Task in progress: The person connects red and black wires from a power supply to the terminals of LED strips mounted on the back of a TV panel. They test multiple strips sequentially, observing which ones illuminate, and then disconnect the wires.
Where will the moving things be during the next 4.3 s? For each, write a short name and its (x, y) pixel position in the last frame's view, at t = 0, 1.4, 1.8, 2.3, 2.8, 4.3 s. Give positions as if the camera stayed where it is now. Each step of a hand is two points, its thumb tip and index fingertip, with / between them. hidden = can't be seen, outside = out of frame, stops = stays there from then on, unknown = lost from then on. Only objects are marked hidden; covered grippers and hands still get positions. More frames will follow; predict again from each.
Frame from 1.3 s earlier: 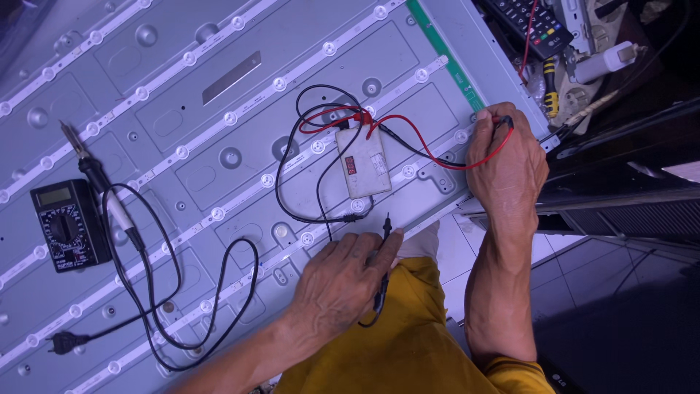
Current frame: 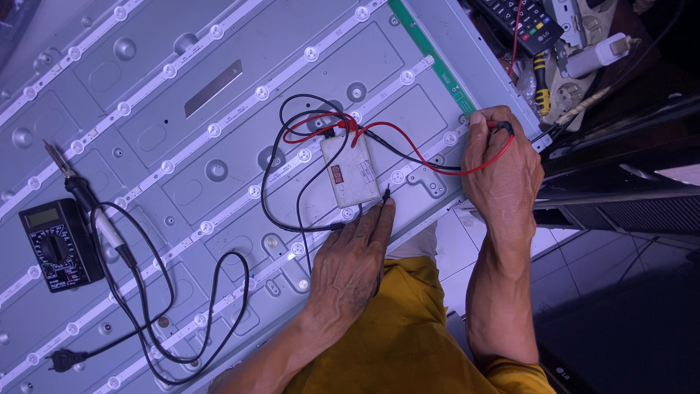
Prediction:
red test probe with red wire: (495, 126) (434, 182) (431, 183) (429, 183) (412, 177) (414, 167)
black test probe with black wire: (385, 208) (373, 223) (360, 242) (358, 242) (293, 281) (281, 275)
left hand: (375, 238)/(388, 201) (369, 249)/(374, 218) (360, 271)/(360, 241) (362, 272)/(360, 242) (287, 306)/(297, 283) (275, 301)/(284, 280)
right hand: (480, 116)/(478, 124) (410, 175)/(399, 181) (412, 178)/(402, 184) (408, 177)/(401, 185) (400, 174)/(401, 182) (401, 165)/(407, 181)

